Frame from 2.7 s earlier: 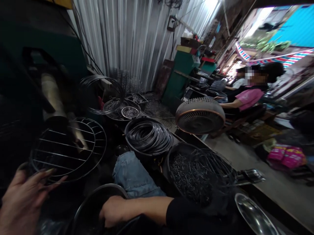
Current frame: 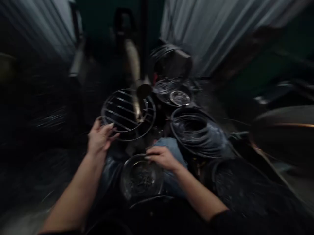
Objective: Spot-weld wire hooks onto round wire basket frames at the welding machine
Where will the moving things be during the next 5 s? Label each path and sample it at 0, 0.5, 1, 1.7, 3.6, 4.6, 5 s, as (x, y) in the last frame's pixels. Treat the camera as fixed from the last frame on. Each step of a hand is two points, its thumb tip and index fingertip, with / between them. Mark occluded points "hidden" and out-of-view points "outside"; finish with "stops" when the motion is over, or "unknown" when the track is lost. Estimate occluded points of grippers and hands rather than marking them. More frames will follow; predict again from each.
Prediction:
small wire hook: (146, 157) (143, 133) (141, 128) (138, 121) hidden hidden hidden
left hand: (114, 127)/(105, 118) (113, 124)/(101, 115) (114, 120)/(103, 110) (113, 115)/(103, 105) unknown
right hand: (142, 160)/(141, 158) (143, 133)/(143, 132) unknown

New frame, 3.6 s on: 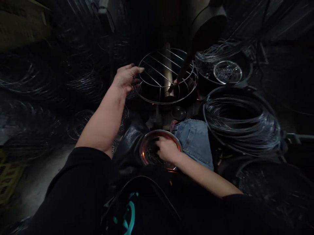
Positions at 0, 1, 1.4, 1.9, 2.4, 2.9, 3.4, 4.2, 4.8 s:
round wire basket frame: hidden (159, 81) (159, 81) (157, 82) (162, 80) (163, 75) (163, 77) (159, 75) (156, 77)
small wire hook: hidden (201, 146) (195, 143) (173, 96) (174, 97) (174, 90) (173, 91) hidden hidden
right hand: (160, 147)/(156, 147) (199, 146)/(196, 144) (201, 146)/(195, 147) (176, 97)/(171, 95) (176, 97)/(175, 98) (177, 93)/(176, 93) (174, 93)/(173, 91) (168, 128)/(165, 126) (159, 148)/(155, 147)

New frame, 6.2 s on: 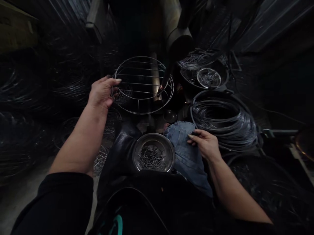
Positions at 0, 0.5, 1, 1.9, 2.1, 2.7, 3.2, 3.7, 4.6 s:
small wire hook: (189, 135) (192, 132) (193, 132) (161, 127) (159, 130) hidden hidden hidden (164, 139)
left hand: (120, 81)/(113, 77) (122, 87)/(117, 80) (113, 82)/(110, 81) (147, 121)/(144, 117) (152, 124)/(148, 117) (172, 134)/(174, 132) (174, 138)/(170, 129) (172, 136)/(168, 128) (169, 133)/(161, 126)
right hand: (187, 135)/(191, 133) (189, 133)/(194, 132) (190, 133)/(194, 132) (161, 128)/(161, 127) (158, 132)/(160, 133) (160, 139)/(150, 135) (163, 143)/(161, 143) (161, 147)/(159, 144) (165, 141)/(160, 138)

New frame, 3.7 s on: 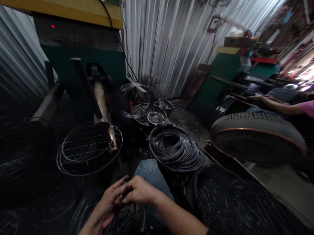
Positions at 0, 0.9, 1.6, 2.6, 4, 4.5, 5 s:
small wire hook: hidden (121, 193) (123, 188) (123, 181) hidden (140, 174) (136, 164)
left hand: (128, 186)/(129, 177) (124, 184)/(123, 177) (125, 183)/(123, 175) (125, 185)/(120, 173) unknown
right hand: (121, 204)/(119, 202) (119, 196)/(119, 194) (121, 194)/(120, 191) (123, 185)/(119, 182) (117, 196)/(111, 192) (140, 175)/(139, 176) (133, 167)/(134, 166)

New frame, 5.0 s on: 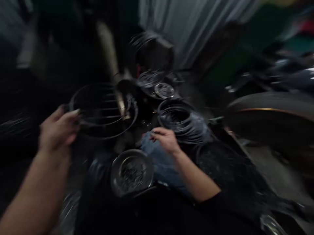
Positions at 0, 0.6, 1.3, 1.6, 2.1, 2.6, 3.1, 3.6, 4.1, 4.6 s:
round wire basket frame: hidden (106, 110) (111, 107) (111, 104) (113, 103) (115, 105) (115, 106) (116, 108) (115, 106) (115, 103)
small wire hook: (152, 133) (123, 129) (127, 121) (128, 118) (127, 115) (129, 118) (128, 118) (126, 120) (126, 120) (125, 116)
right hand: (149, 135)/(149, 134) (123, 128)/(123, 126) (128, 121)/(128, 120) (128, 119)/(129, 117) (127, 114)/(128, 114) (131, 120)/(130, 118) (129, 120)/(130, 118) (128, 123)/(128, 120) (127, 121)/(128, 120) (127, 117)/(126, 117)

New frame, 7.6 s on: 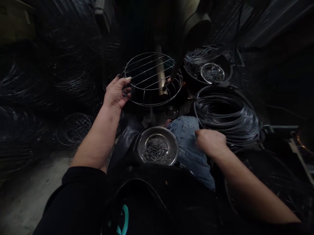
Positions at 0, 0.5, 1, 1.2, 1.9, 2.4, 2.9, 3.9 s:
round wire basket frame: (152, 79) (152, 79) (151, 79) (151, 77) (157, 71) (158, 70) (159, 71) (160, 74)
small wire hook: (174, 136) (196, 130) (170, 99) (163, 92) (166, 86) stops
left hand: (131, 78)/(124, 74) (131, 77)/(124, 75) (132, 80)/(122, 73) (133, 80)/(120, 71) (141, 74)/(128, 65) (142, 73)/(128, 63) (142, 73)/(129, 65) (142, 74)/(129, 67)
right hand: (201, 138)/(197, 138) (196, 131)/(197, 127) (172, 102)/(169, 101) (163, 93)/(160, 93) (167, 89)/(166, 89) (169, 91)/(168, 92) (169, 92)/(169, 93) (171, 88)/(170, 89)

